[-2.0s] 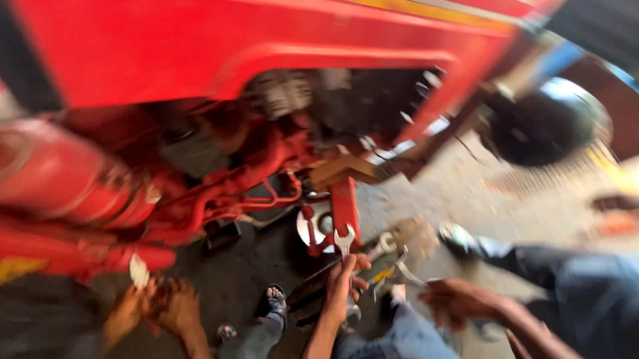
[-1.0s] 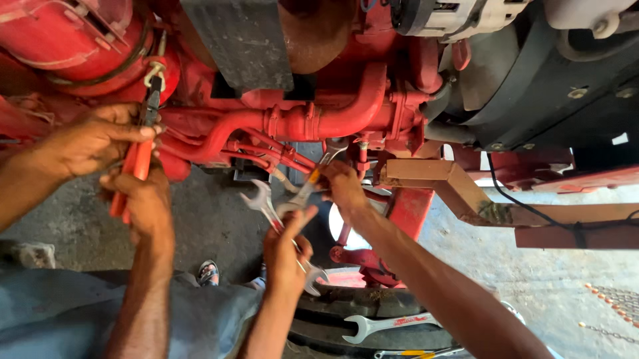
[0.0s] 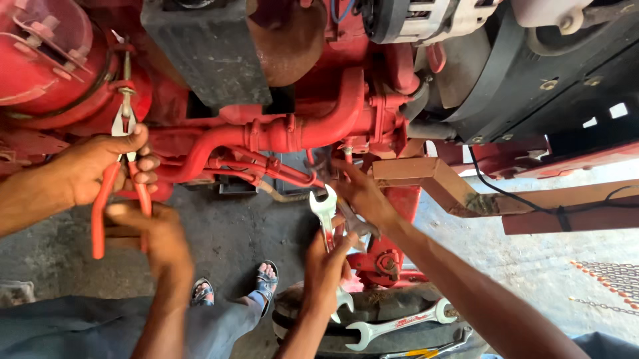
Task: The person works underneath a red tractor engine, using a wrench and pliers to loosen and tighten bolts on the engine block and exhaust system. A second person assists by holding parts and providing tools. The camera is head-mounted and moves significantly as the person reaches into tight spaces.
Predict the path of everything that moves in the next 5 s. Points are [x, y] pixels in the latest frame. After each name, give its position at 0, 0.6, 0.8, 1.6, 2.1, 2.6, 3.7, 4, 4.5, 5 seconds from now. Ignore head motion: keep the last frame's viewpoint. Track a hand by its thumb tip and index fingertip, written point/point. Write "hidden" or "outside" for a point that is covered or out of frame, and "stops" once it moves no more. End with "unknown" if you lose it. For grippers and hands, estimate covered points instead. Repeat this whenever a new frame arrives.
silver open-end wrench with red label: [332, 251] [313, 232] [309, 215] [315, 199] [328, 227] [326, 223] [331, 222] [329, 228] [323, 215] [319, 195]
silver open-end wrench with yellow label: [345, 208] [360, 213] [351, 192] [338, 180] [338, 178] stops
left hand: [351, 236]/[346, 221] [320, 207]/[322, 194] [315, 192]/[318, 182] [321, 172]/[321, 165] [336, 199]/[340, 202] [337, 196]/[338, 199] [341, 186]/[342, 191] [336, 189]/[338, 197] [326, 186]/[336, 185] [303, 170]/[314, 168]
right hand: [336, 184]/[331, 167] [358, 202]/[345, 210] [341, 172]/[328, 186] [355, 179]/[352, 177] [359, 171]/[367, 160] [394, 206]/[385, 205] [455, 293]/[448, 283] [393, 218]/[396, 191] [334, 211]/[332, 165] [331, 199]/[339, 166]

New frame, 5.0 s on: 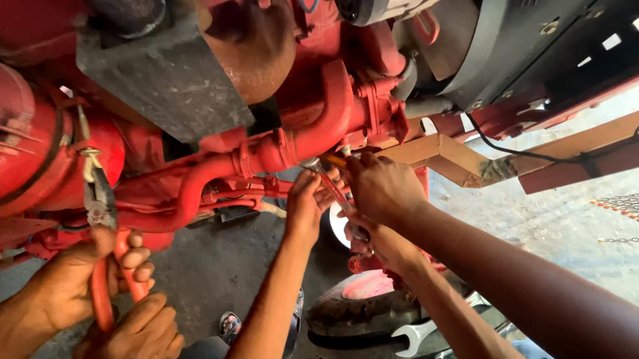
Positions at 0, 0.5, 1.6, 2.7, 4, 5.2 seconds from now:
silver open-end wrench with red label: [337, 197] [344, 219] [314, 210] [308, 207] [279, 202] [312, 269]
left hand: [314, 176]/[324, 171] [321, 234]/[322, 221] [296, 177]/[305, 175] [299, 166]/[309, 177] [262, 208]/[265, 212] [327, 323]/[310, 291]
right hand: [351, 198]/[350, 163] [349, 178]/[351, 162] [354, 181]/[347, 166] [349, 186]/[344, 161] [358, 187]/[352, 177] [318, 270]/[305, 262]

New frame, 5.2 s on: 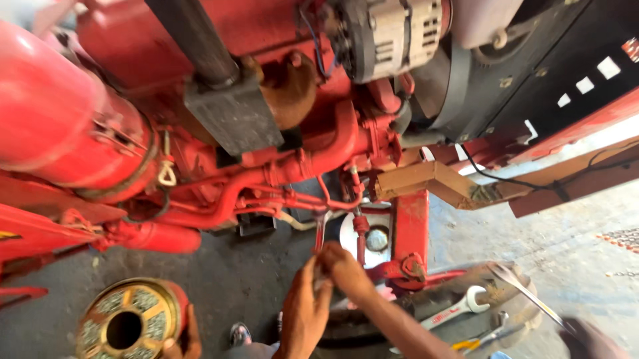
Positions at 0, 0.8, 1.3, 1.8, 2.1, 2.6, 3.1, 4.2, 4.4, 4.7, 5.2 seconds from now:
silver open-end wrench with red label: [319, 249] [360, 175] [322, 215] [358, 186] [352, 207] [351, 205] [310, 210] [357, 186] [332, 212] [317, 211] [346, 212]
left hand: [329, 283]/[318, 259] [301, 184]/[295, 184] [301, 178]/[295, 179] [299, 182]/[295, 184] [299, 183]/[295, 182] [295, 184]/[291, 186] [297, 186]/[291, 195] [296, 186]/[291, 189] [298, 183]/[292, 180] [298, 185]/[291, 175] [297, 185]/[289, 190]
right hand: [324, 254]/[315, 250] [344, 172]/[349, 177] [318, 225]/[317, 212] [350, 183]/[352, 191] [331, 201]/[327, 195] [354, 204]/[345, 207] [307, 213]/[305, 210] [361, 183]/[361, 187] [335, 197]/[324, 204] [316, 219]/[311, 222] [352, 216]/[343, 219]

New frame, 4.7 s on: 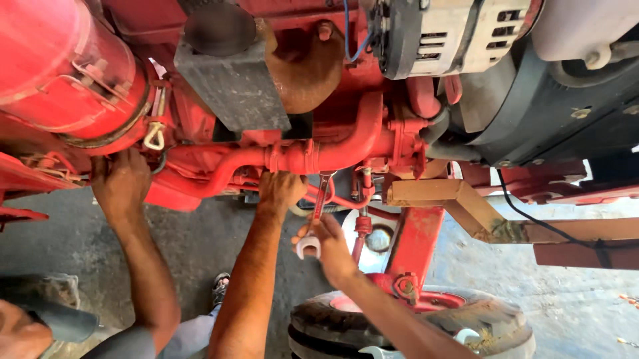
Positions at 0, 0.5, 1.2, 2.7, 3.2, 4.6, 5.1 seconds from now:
silver open-end wrench with red label: [318, 209] [349, 219] [311, 212] [348, 228] [365, 188] [365, 201] [343, 228]
left hand: [304, 175]/[298, 161] [303, 174]/[293, 177] [306, 176]/[301, 158] [306, 171]/[303, 151] [304, 168]/[298, 157] [310, 167]/[306, 156] [310, 168]/[305, 151]
right hand: [314, 219]/[308, 220] [355, 226]/[344, 226] [305, 221]/[300, 224] [347, 242]/[345, 241] [370, 190]/[357, 194] [366, 204]/[362, 211] [347, 238]/[334, 239]

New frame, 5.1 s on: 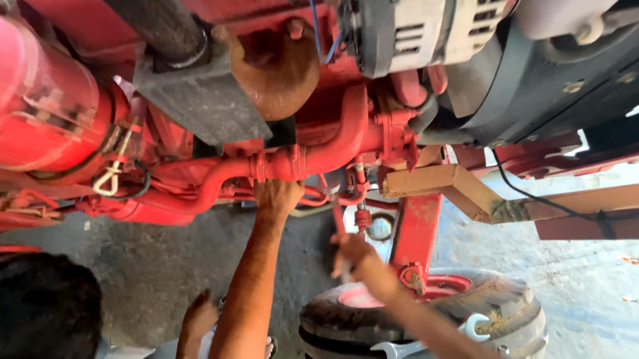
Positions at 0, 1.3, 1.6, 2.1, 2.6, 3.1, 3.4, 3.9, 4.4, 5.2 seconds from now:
silver open-end wrench with red label: [340, 229] [341, 227] [357, 195] [277, 252] [348, 212] [346, 203] [347, 208] [337, 234] [342, 199] [352, 195]
left hand: [298, 170]/[291, 153] [297, 171]/[289, 158] [298, 168]/[287, 158] [297, 169]/[290, 155] [298, 170]/[288, 158] [295, 171]/[285, 162] [294, 172]/[285, 163] [281, 172]/[279, 169] [287, 181]/[281, 178] [299, 196]/[288, 173]
right hand: [346, 239]/[332, 241] [350, 238]/[342, 238] [365, 197]/[359, 206] [278, 269]/[272, 271] [350, 216]/[344, 214] [337, 192]/[337, 200] [332, 189]/[333, 196] [330, 200]/[323, 209] [325, 178]/[325, 188] [333, 170]/[334, 185]

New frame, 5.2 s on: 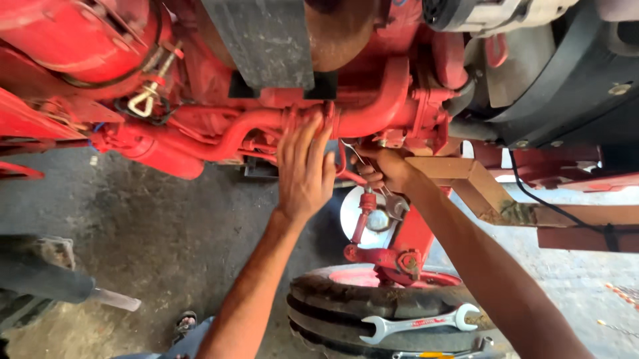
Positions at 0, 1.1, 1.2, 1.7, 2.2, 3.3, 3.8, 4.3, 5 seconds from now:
silver open-end wrench with red label: [374, 177] [319, 190] [331, 214] [383, 188] [382, 175] [333, 227] [363, 196] [347, 224] [318, 202]
left hand: [329, 159]/[325, 132] [323, 116]/[320, 116] [325, 112]/[319, 113] [328, 110]/[320, 109] [330, 94]/[322, 95] [318, 118]/[312, 115] [318, 116]/[313, 111] stops
right hand: [361, 149]/[358, 164] [329, 167]/[328, 168] [335, 178]/[333, 182] [362, 159]/[355, 166] [373, 140]/[371, 150] [342, 187]/[330, 197] [351, 161]/[347, 172] [351, 189]/[338, 190] [331, 171]/[322, 177]

